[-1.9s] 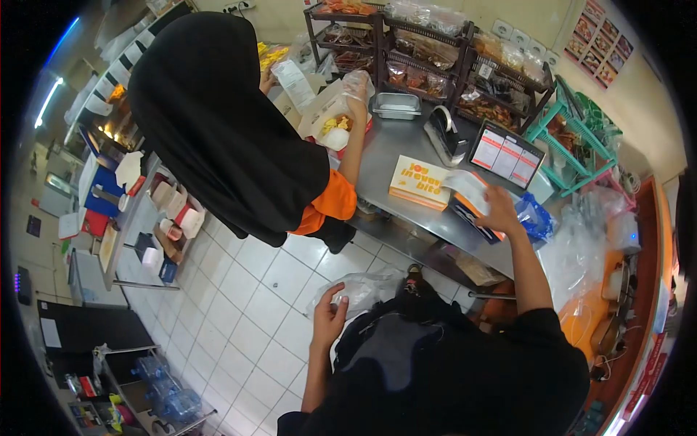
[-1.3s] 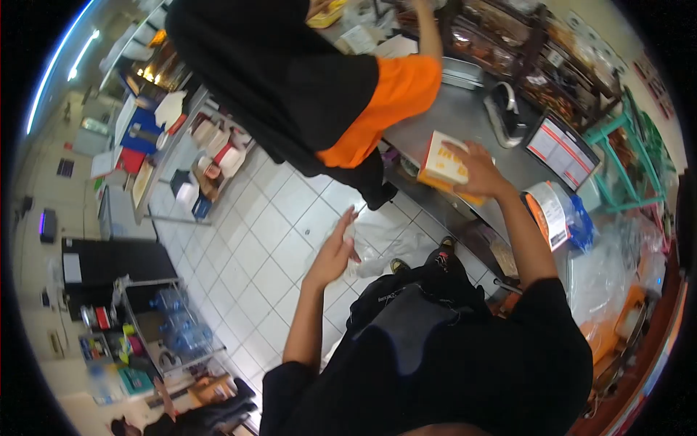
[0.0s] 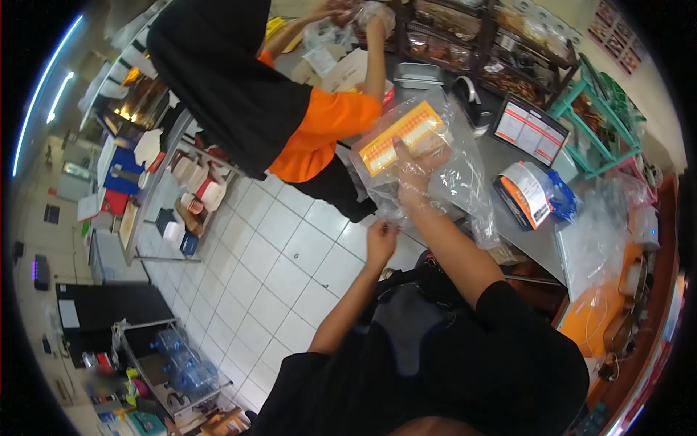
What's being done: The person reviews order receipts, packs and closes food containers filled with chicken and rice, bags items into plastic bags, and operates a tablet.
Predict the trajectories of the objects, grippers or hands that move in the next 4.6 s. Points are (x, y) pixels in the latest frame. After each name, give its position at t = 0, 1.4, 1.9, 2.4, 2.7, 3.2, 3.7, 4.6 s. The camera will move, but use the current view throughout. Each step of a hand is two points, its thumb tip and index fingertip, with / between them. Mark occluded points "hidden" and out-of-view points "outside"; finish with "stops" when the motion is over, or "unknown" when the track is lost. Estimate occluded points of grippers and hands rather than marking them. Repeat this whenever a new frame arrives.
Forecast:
yellow and white food box: (403, 140) (462, 158) (462, 158) hidden hidden hidden hidden hidden
orange and navy food box with receipt attached: (524, 195) (528, 173) (518, 179) (466, 135) (460, 171) (450, 157) (472, 158) (478, 151)
clear plastic bag: (430, 169) (472, 132) (472, 124) (434, 114) (446, 124) (449, 149) (478, 159) (485, 136)
left hand: (400, 225)/(390, 215) (425, 124)/(431, 106) (441, 117)/(444, 87) (428, 90)/(429, 75) (444, 99)/(440, 78) (457, 102)/(458, 84) (536, 142)/(527, 131) (494, 160)/(487, 131)
right hand: (395, 139)/(437, 138) (534, 167)/(527, 146) (515, 181)/(516, 143) (465, 159)/(468, 105) (450, 178)/(443, 145) (541, 155)/(538, 139) (509, 139)/(512, 123) (498, 144)/(494, 129)

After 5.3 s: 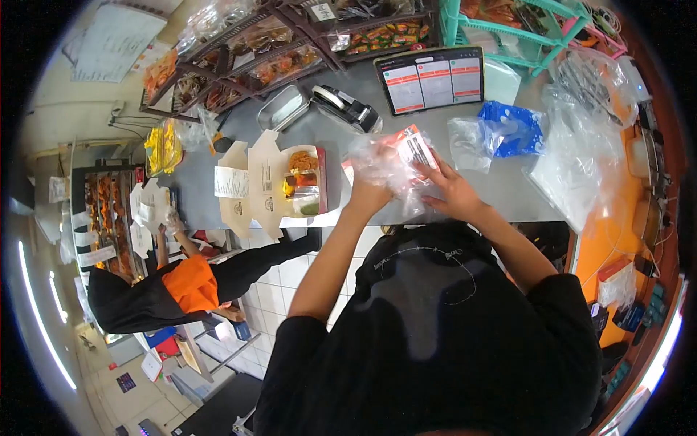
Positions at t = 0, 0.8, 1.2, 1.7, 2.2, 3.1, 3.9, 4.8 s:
orange and navy food box with receipt attached: (394, 161) (371, 134) (347, 172) (367, 196) (368, 187) (383, 183) (442, 163) (436, 166)
clear plastic bag: (394, 169) (341, 142) (323, 165) (359, 193) (368, 187) (379, 185) (436, 163) (426, 169)
left hand: (404, 173)/(396, 149) (293, 148)/(303, 83) (259, 194)/(266, 124) (341, 189)/(337, 178) (377, 200)/(368, 177) (388, 193)/(387, 173) (424, 177)/(417, 166) (411, 187)/(414, 177)
right hand: (428, 200)/(417, 162) (378, 146)/(392, 101) (339, 198)/(323, 161) (405, 138)/(399, 145) (279, 110)/(282, 110) (322, 141)/(320, 133) (442, 190)/(445, 187) (426, 177)/(423, 182)

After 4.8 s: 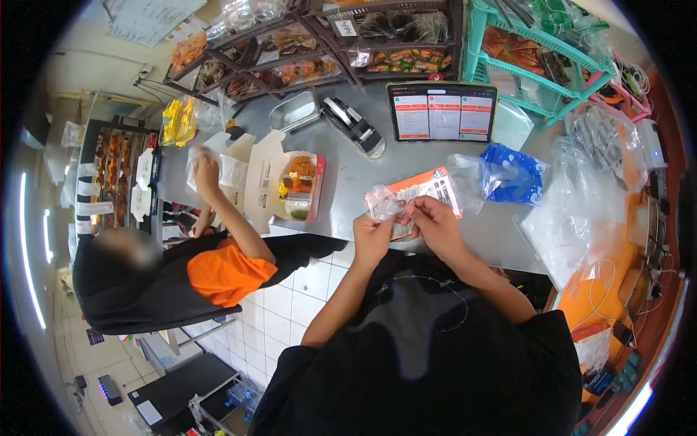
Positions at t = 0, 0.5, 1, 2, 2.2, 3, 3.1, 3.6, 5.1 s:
orange and navy food box with receipt attached: (423, 199) (411, 202) (410, 200) (408, 202) (415, 203) (517, 279) (546, 298) (588, 321) (536, 317)
clear plastic bag: (412, 201) (405, 205) (404, 204) (404, 206) (411, 204) (515, 275) (546, 298) (587, 325) (537, 324)
long white order receipt: (232, 172) (232, 172) (232, 172) (232, 172) (232, 172) hidden hidden hidden (354, 190)
left hand: (394, 214)/(399, 206) (394, 216)/(400, 206) (394, 213)/(399, 204) (401, 214)/(402, 203) (408, 213)/(405, 204) (458, 281)/(478, 250) (474, 288)/(492, 258) (336, 241)/(342, 240) (363, 220)/(345, 187)
right hand: (409, 208)/(406, 212) (408, 220)/(407, 224) (405, 218)/(406, 223) (416, 204)/(417, 202) (415, 212)/(417, 210) (525, 303)/(518, 282) (546, 337)/(544, 315) (582, 300)/(581, 310) (382, 226)/(379, 212)

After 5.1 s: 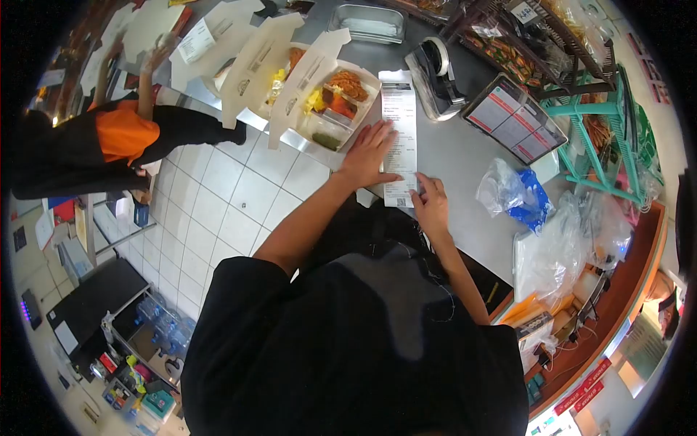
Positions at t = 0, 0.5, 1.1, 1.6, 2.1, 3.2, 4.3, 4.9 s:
right hand: (415, 192)/(418, 176) (418, 206)/(420, 192) (407, 130)/(410, 130) (412, 134)/(415, 136) (417, 139)/(421, 140) (415, 153)/(416, 148) (406, 161)/(409, 163) (414, 164)/(419, 164)

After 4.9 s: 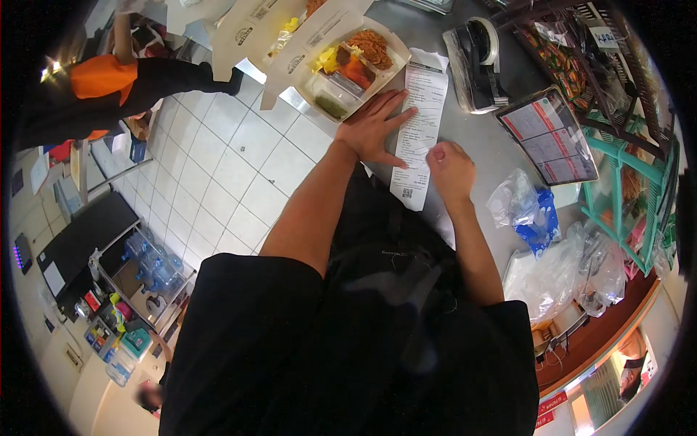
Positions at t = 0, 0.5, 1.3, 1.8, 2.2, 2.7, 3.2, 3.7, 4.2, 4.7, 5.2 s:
cream and red chicken and rice box: (348, 71) (348, 71) (348, 71) (348, 71) (348, 71) (346, 70) (314, 104) (424, 143) stops
red sauce packets: (354, 71) (354, 71) (354, 71) (354, 71) (354, 71) (354, 71) (317, 107) (426, 145) (450, 154) (487, 173) (452, 152)
green sauce packet: (330, 106) (330, 106) (330, 106) (330, 106) (330, 106) (330, 106) hidden hidden hidden hidden (426, 120)
right hand: (429, 153)/(434, 155) (422, 168)/(427, 171) (435, 136)/(440, 138) (438, 101)/(443, 104) (425, 164)/(424, 152) (410, 176)/(418, 156) (403, 180)/(412, 158) (466, 190)/(474, 185) (469, 162)/(485, 151) (488, 196)/(496, 194) (473, 185)/(477, 169)

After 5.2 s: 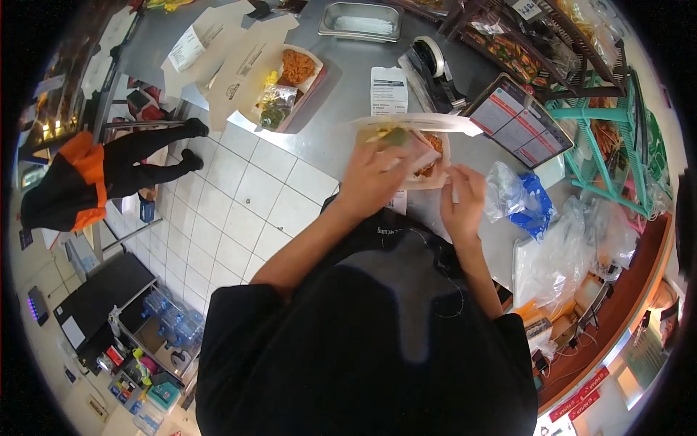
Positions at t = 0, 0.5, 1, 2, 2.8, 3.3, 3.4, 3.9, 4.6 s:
cream and red chicken and rice box: (404, 156) (403, 154) (405, 166) (412, 175) (410, 171) (407, 174) (408, 171) (413, 170) (415, 170)
green sauce packet: (394, 137) (403, 161) (403, 161) hidden hidden hidden hidden hidden hidden
left hand: (402, 173)/(405, 165) (357, 129)/(349, 105) (396, 134)/(390, 137) (368, 162)/(393, 146) (378, 163)/(357, 142) (374, 193)/(383, 156) (374, 195)/(390, 159) (395, 202)/(414, 195) (395, 201)/(416, 194)
right hand: (450, 184)/(448, 168) (459, 137)/(463, 117) (452, 142)/(458, 140) (466, 188)/(464, 172) (456, 185)/(456, 176) (434, 207)/(438, 187) (433, 207)/(435, 188) (438, 173)/(450, 154) (463, 123)/(461, 122)

